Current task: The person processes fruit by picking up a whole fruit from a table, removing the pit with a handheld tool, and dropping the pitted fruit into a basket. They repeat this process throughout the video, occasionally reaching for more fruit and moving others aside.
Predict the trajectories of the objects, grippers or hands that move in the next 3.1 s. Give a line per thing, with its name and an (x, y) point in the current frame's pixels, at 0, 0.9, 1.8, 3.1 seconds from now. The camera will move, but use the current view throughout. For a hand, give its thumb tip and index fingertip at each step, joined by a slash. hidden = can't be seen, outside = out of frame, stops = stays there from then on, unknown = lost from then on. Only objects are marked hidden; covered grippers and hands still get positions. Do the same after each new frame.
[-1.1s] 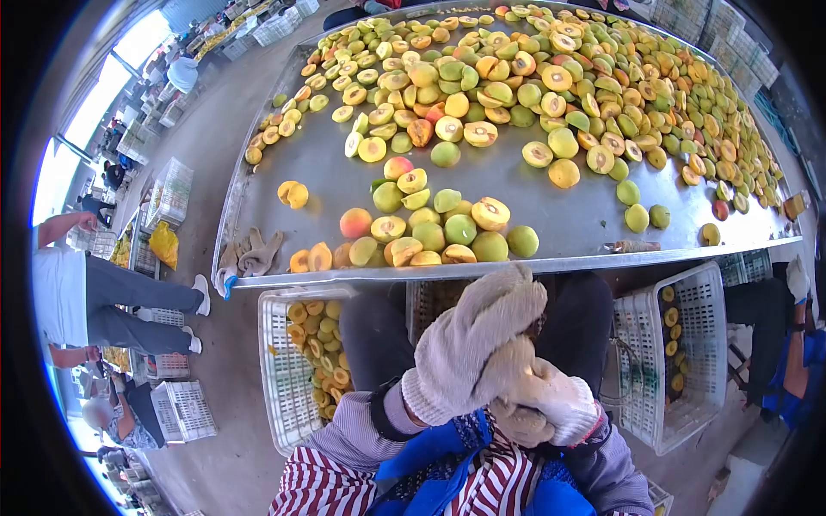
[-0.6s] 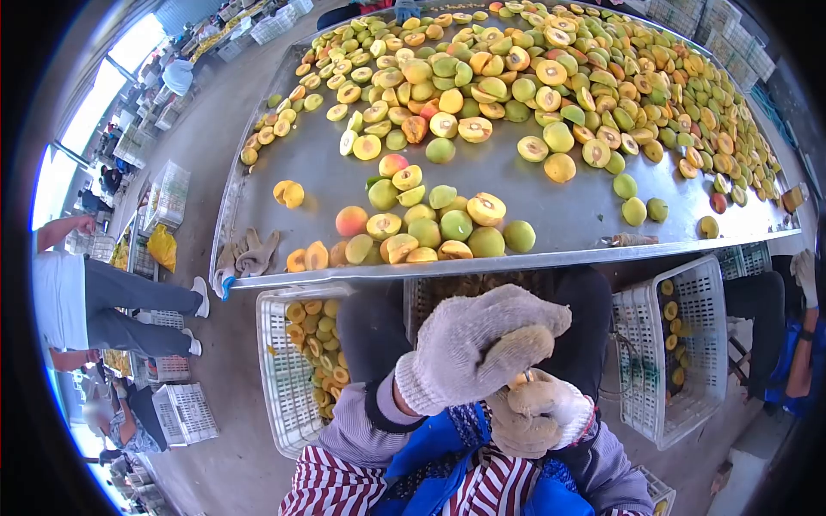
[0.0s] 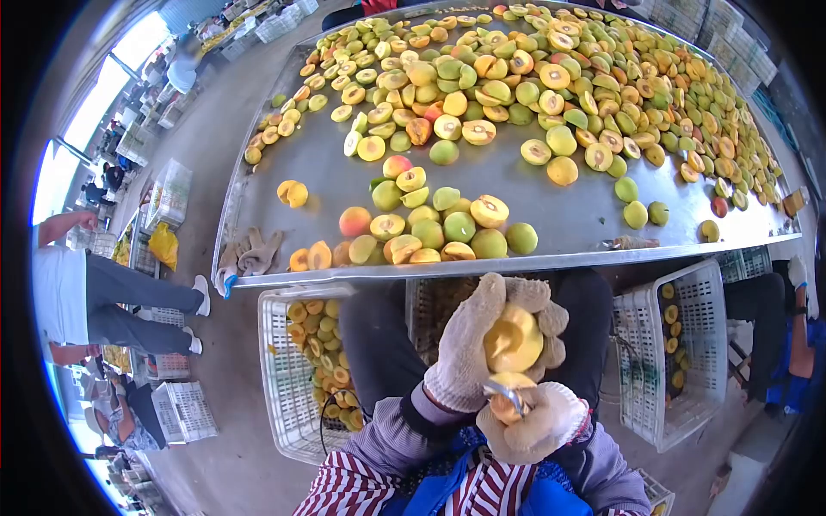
metal pitting tool with wooden handle: (506, 397) (495, 360) (507, 336) (515, 361)
orange-yellow peach half: (458, 254) (458, 254) (463, 249) (516, 329)
left hand: (468, 277)/(539, 288) (392, 229)/(376, 200) (458, 244)/(450, 223) (501, 322)/(524, 303)
right hand: (492, 389)/(476, 399) (477, 386)/(477, 384) (487, 359)/(490, 352) (485, 388)/(483, 391)

